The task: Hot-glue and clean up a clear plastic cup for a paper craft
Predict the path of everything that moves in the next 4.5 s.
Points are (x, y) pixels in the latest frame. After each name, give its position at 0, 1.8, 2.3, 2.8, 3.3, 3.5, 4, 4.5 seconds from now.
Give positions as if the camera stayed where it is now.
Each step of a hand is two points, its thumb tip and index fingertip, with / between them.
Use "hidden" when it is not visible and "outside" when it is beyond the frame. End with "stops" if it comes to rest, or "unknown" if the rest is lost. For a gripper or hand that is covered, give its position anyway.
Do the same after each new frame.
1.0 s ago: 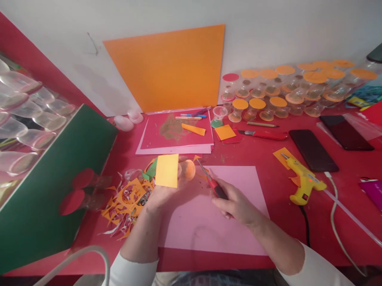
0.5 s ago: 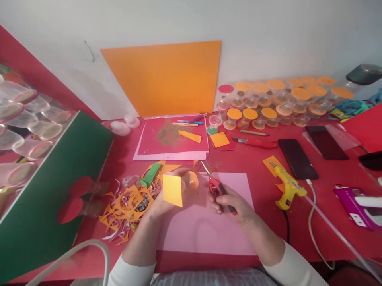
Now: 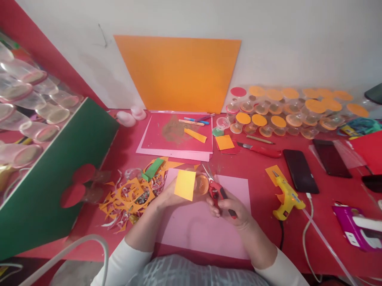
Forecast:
plastic cup hourglass topped with yellow square: (187, 185) (228, 169) (235, 166) stops
red and black snips: (215, 189) (255, 197) (253, 188) stops
small clear plastic cup: hidden hidden hidden (136, 175) (130, 172) (136, 176) (206, 190) (209, 192)
left hand: (205, 195)/(208, 183) (228, 173)/(227, 164) (168, 174)/(171, 164) (134, 178)/(134, 172) (129, 174)/(126, 169) (141, 182)/(131, 161) (212, 200)/(208, 178) (210, 205)/(210, 186)
right hand: (218, 206)/(210, 194) (250, 204)/(260, 191) (243, 190)/(261, 175) (244, 195)/(254, 182) (253, 205)/(255, 193) (242, 207)/(244, 195) (210, 207)/(207, 198) (219, 191)/(220, 192)

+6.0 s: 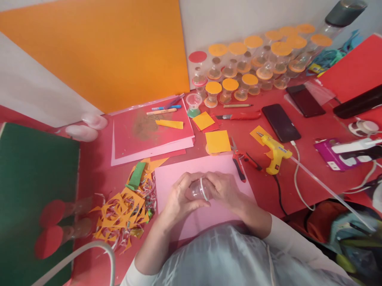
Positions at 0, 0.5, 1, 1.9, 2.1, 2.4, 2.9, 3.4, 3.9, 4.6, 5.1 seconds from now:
small clear plastic cup: (200, 189) (200, 193) (198, 188) (188, 184) (187, 184) (186, 189) (192, 186) (191, 183) (206, 200) (206, 199) (204, 197)
left hand: (211, 209)/(203, 177) (206, 217)/(203, 180) (201, 209)/(198, 177) (179, 191)/(195, 175) (184, 200)/(190, 173) (190, 212)/(189, 179) (205, 197)/(193, 179) (202, 191)/(193, 176) (210, 207)/(217, 191) (210, 205)/(214, 189) (207, 201)/(212, 187)
right hand: (201, 178)/(200, 185) (204, 180)/(198, 186) (207, 173)/(208, 189) (206, 176)/(208, 186) (202, 182)/(197, 185) (204, 183)/(203, 190) (236, 178)/(237, 186) (250, 165)/(244, 164) (281, 161)/(276, 160) (218, 157)/(222, 146) (208, 148)/(214, 145)

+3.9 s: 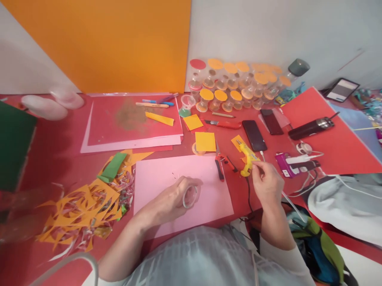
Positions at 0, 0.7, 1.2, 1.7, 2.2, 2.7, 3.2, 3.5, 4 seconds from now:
plastic cup hourglass topped with yellow square: (205, 143) (205, 143) (202, 142) (199, 153) stops
small clear plastic cup: (189, 195) (189, 195) (187, 193) (179, 179) (180, 178) (177, 174) (169, 176) stops
wooden-handled craft knife: (224, 115) (224, 115) (224, 115) (224, 115) (224, 115) (220, 115) (208, 149) (195, 190) (186, 183)
left hand: (192, 202)/(201, 187) (192, 201)/(197, 185) (189, 198)/(196, 184) (186, 182)/(179, 172) (185, 181)/(181, 172) (180, 180)/(176, 164) (172, 179)/(170, 166) (168, 181)/(165, 165) (169, 180)/(165, 170)
right hand: (254, 164)/(251, 164) (204, 157)/(209, 148) (196, 148)/(201, 146) (194, 159)/(196, 154) (232, 132)/(228, 128) (222, 117)/(221, 116) unknown

